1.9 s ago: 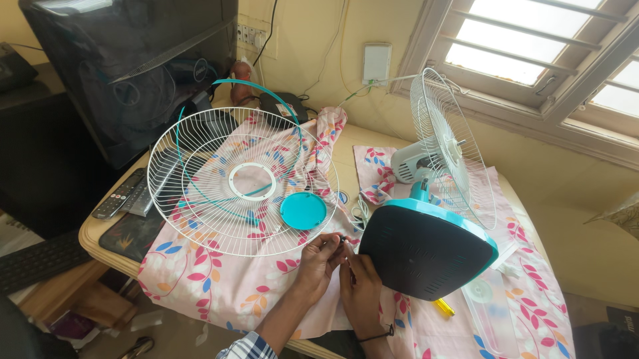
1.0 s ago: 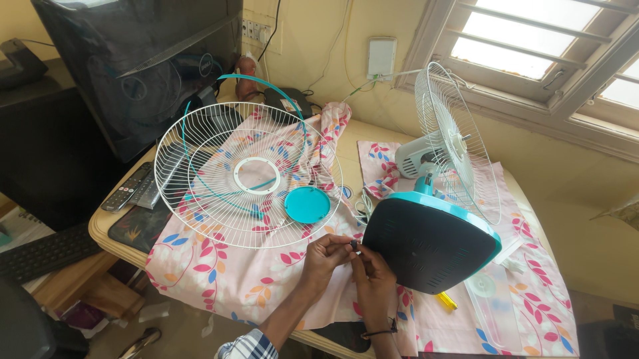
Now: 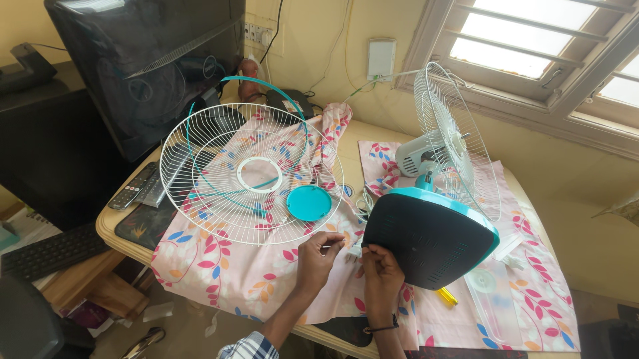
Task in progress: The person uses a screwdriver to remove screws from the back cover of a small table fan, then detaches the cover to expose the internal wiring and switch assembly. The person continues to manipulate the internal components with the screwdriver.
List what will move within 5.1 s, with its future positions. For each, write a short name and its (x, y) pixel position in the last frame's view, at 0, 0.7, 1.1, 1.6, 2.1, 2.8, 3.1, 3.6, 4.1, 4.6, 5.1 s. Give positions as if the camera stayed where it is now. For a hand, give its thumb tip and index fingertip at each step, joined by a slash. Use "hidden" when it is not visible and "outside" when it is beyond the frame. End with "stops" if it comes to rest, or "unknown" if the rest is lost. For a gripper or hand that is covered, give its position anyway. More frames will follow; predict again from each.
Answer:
teal and white table fan: (428, 177) (428, 177) (428, 177) (428, 177) (428, 177) (428, 177) (428, 177) (430, 186) (426, 188) (421, 200) (420, 194)
black vented base cover: (428, 240) (428, 240) (428, 240) (428, 240) (428, 240) (423, 240) (422, 244) (423, 250) (439, 254) (516, 278) (526, 295)
small black rubber foot: (364, 246) (364, 248) (363, 249) (351, 251) (347, 253) (332, 249) hidden hidden hidden hidden (333, 249)
left hand: (342, 243)/(343, 237) (336, 244)/(341, 240) (333, 245)/(341, 238) (317, 234)/(323, 229) (345, 261)/(347, 249) (333, 256)/(332, 244) (358, 254)/(357, 237) (378, 241)/(371, 231) (376, 237)/(374, 223) (387, 233)/(388, 221) (378, 216)/(380, 228)
right hand: (365, 251)/(366, 248) (365, 254)/(367, 250) (364, 255)/(367, 251) (354, 260)/(355, 253) (352, 260)/(350, 254) (395, 270)/(394, 263) (450, 281)/(465, 278) (444, 278)/(465, 277) (464, 288)/(479, 289) (533, 325)/(540, 323) (554, 334)/(558, 335)

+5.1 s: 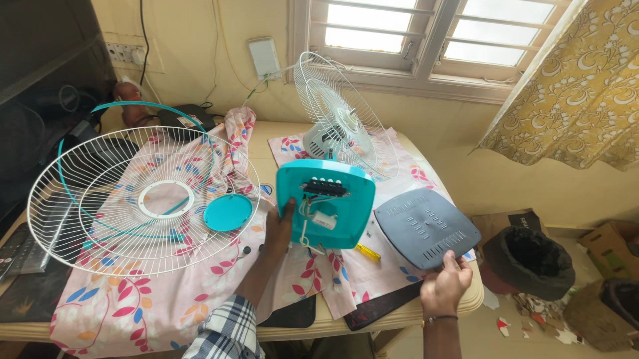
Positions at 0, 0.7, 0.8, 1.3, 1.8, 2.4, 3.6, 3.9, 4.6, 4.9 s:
black vented base cover: (426, 228) (405, 205) (403, 205) stops
yellow screwdriver: (366, 251) (366, 251) (366, 251) (366, 251) (368, 245) (386, 242) (365, 229) (363, 229) (356, 227) (352, 225)
left hand: (293, 201)/(299, 212) (293, 202)/(299, 216) (292, 203)/(298, 215) (293, 203)/(297, 215) (291, 204)/(297, 214) (284, 210)/(261, 193) (330, 200)/(322, 158) (329, 203)/(315, 161) (329, 203)/(312, 165) (329, 204)/(311, 171)
right hand: (452, 251)/(455, 250) (401, 230)/(418, 227) (395, 228)/(408, 224) (377, 249)/(385, 237) (371, 252)/(375, 247) (385, 249)/(393, 240) (368, 240)/(373, 229) (365, 239)/(372, 228) (356, 238)/(363, 227) (350, 234)/(359, 223)

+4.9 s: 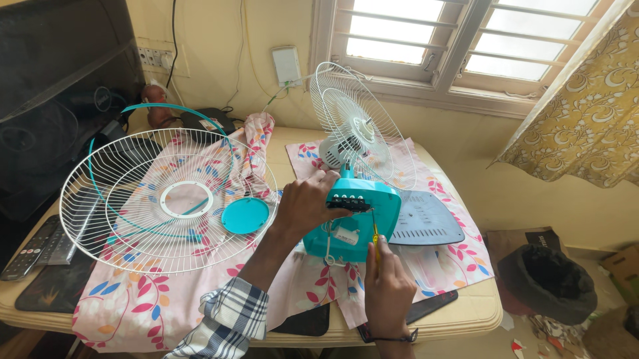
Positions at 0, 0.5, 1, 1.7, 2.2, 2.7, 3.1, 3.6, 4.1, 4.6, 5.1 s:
yellow screwdriver: (376, 239) (379, 232) (381, 232) (388, 239) (387, 226) (381, 227) (378, 226) (378, 226) (378, 239) (380, 234) (376, 228)
left hand: (350, 215)/(333, 181) (351, 215)/(336, 178) (347, 213)/(335, 173) (348, 208)/(336, 183) (347, 209)/(335, 185) (343, 207)/(331, 183) stops
right hand: (371, 247)/(381, 237) (375, 247)/(381, 231) (387, 252)/(379, 232) (382, 238)/(391, 227) (386, 242)/(388, 227) (372, 239)/(382, 230) (375, 233)/(381, 226) (376, 239)/(380, 227) (374, 252)/(379, 228) (383, 239)/(385, 239) (373, 238)/(374, 237)

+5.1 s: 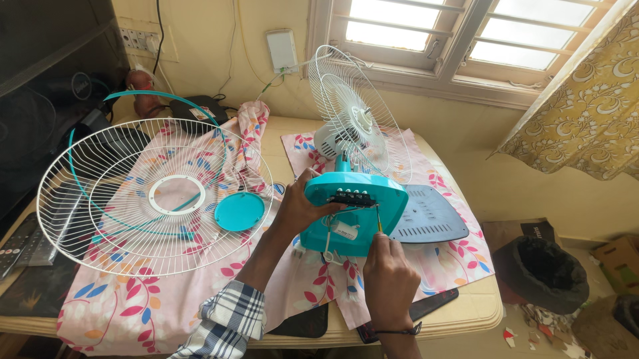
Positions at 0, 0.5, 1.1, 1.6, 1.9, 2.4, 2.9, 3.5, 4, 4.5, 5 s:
yellow screwdriver: (380, 229) (382, 244) (381, 240) (386, 234) (381, 225) (391, 238) (387, 234) (385, 229) (386, 243) (383, 237) (384, 235)
right hand: (377, 239)/(378, 238) (377, 250)/(388, 242) (383, 251)/(376, 242) (384, 246)/(394, 225) (380, 250)/(385, 221) (387, 239)/(392, 235) (384, 241)/(387, 232) (388, 247)/(385, 229) (380, 257)/(384, 234) (384, 249)/(377, 235) (381, 240)/(385, 239)

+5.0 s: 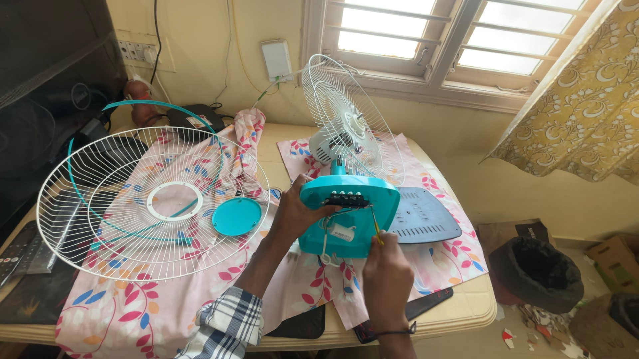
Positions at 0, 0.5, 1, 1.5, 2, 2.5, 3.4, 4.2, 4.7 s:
yellow screwdriver: (378, 233) (377, 231) (382, 234) (383, 237) (378, 236) (380, 232) (377, 229) (394, 254) (385, 264)
right hand: (375, 239)/(379, 237) (378, 238)/(383, 235) (378, 246)/(377, 235) (376, 241)/(384, 233) (379, 252)/(379, 239) (377, 247)/(377, 233) (376, 242)/(378, 236) (386, 254)/(395, 243) (381, 269)/(389, 263)

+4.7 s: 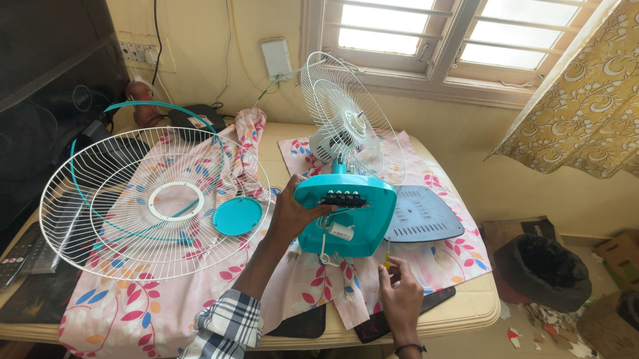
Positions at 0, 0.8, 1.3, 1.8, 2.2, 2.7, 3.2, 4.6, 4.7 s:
yellow screwdriver: (386, 262) (382, 243) (381, 240) (388, 235) (378, 228) (380, 234) stops
right hand: (382, 268)/(390, 261) (378, 259)/(384, 238) (384, 254)/(379, 239) (388, 243)/(392, 233) (368, 245)/(378, 235) (376, 253)/(373, 235) (377, 240)/(394, 231) (375, 240)/(390, 229) (377, 238)/(388, 231)

